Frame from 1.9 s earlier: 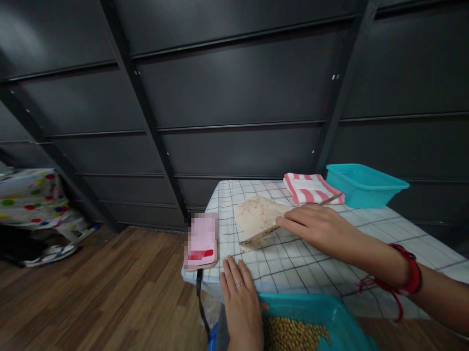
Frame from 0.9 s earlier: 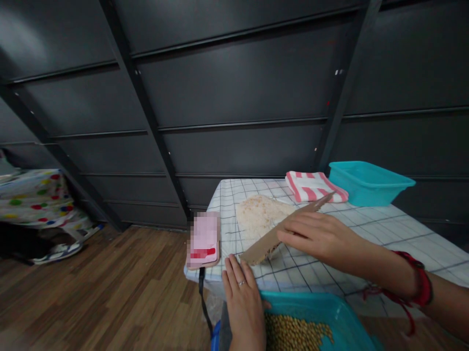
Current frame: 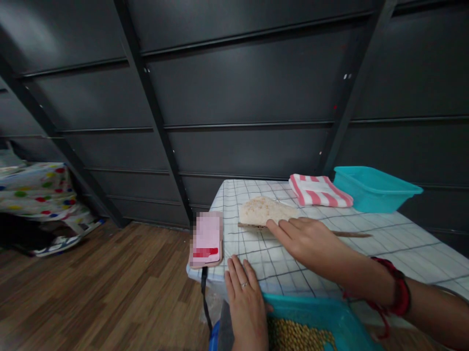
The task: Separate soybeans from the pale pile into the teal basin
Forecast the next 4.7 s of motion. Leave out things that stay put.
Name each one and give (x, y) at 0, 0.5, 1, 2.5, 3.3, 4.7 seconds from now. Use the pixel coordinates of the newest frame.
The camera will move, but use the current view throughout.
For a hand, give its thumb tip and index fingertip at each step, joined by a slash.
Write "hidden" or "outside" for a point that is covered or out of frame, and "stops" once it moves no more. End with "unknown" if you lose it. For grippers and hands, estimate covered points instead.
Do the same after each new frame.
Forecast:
brown cardboard sheet: (297, 230) (279, 238) (285, 250) (283, 212) (299, 214) (304, 234)
left hand: (259, 298)/(244, 260) (258, 294)/(245, 260) (259, 288)/(245, 260) (256, 284)/(244, 261) (260, 298)/(244, 260) (259, 300)/(244, 260)
right hand: (287, 233)/(270, 226) (266, 239)/(252, 234) (276, 248)/(253, 236) (271, 182)/(264, 183) (310, 215)/(290, 213) (301, 235)/(279, 235)

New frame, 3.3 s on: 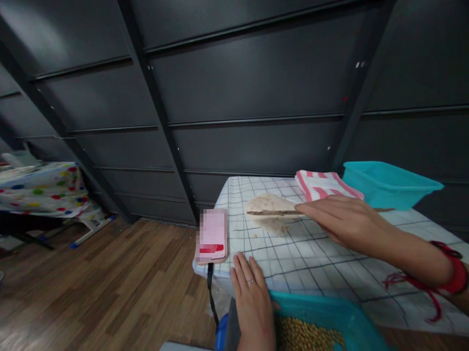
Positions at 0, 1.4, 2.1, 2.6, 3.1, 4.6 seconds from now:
brown cardboard sheet: (308, 212) (313, 232) (315, 232) (313, 238) (319, 236) (361, 239)
right hand: (321, 213)/(298, 211) (310, 234)/(287, 233) (308, 232)/(285, 231) (320, 235)/(292, 236) (340, 226)/(313, 233) (396, 233)/(355, 227)

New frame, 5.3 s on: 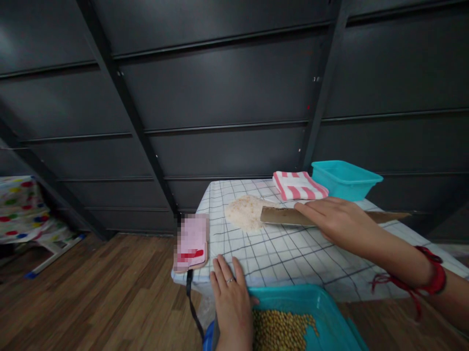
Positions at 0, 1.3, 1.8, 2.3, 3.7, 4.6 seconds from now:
brown cardboard sheet: (322, 217) (302, 232) (293, 240) (324, 216) (286, 204) (305, 220)
right hand: (318, 212)/(294, 210) (300, 228)/(279, 227) (306, 232)/(285, 242) (333, 208)/(309, 203) (287, 200)/(271, 200) (315, 214)/(291, 211)

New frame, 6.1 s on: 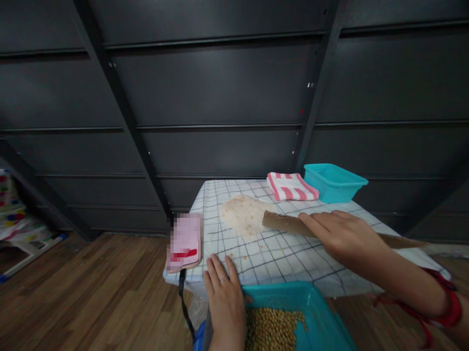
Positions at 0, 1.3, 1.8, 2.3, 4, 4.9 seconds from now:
brown cardboard sheet: (322, 229) (318, 244) (318, 246) (322, 256) (326, 254) (295, 236)
right hand: (324, 227)/(302, 221) (320, 241)/(299, 243) (323, 242)/(300, 245) (324, 251)/(311, 263) (324, 247)/(308, 255) (304, 226)/(281, 228)

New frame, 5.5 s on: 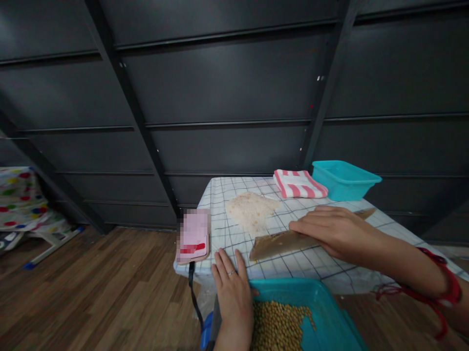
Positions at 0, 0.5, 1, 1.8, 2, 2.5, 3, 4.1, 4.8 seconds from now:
brown cardboard sheet: (308, 236) (342, 211) (324, 205) (324, 213) (328, 215) (331, 220) (333, 223) (332, 233) (332, 234)
right hand: (317, 228)/(290, 232) (347, 205)/(321, 198) (313, 198)/(300, 195) (321, 207)/(302, 202) (328, 211)/(305, 206) (333, 212)/(310, 209) (339, 217)/(312, 213) (336, 229)/(311, 228) (336, 232)/(311, 231)

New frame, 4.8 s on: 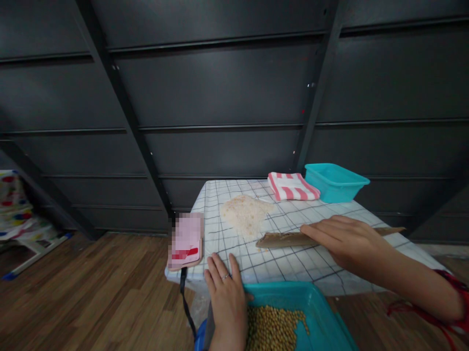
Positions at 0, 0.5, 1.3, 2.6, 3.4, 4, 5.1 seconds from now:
brown cardboard sheet: (321, 237) (318, 247) (289, 190) (291, 196) (290, 203) (289, 207) (291, 215)
right hand: (325, 234)/(301, 234) (322, 243)/(301, 250) (288, 183)/(272, 176) (285, 187)/(272, 182) (285, 193)/(274, 193) (283, 197)/(273, 198) (286, 202)/(276, 203)

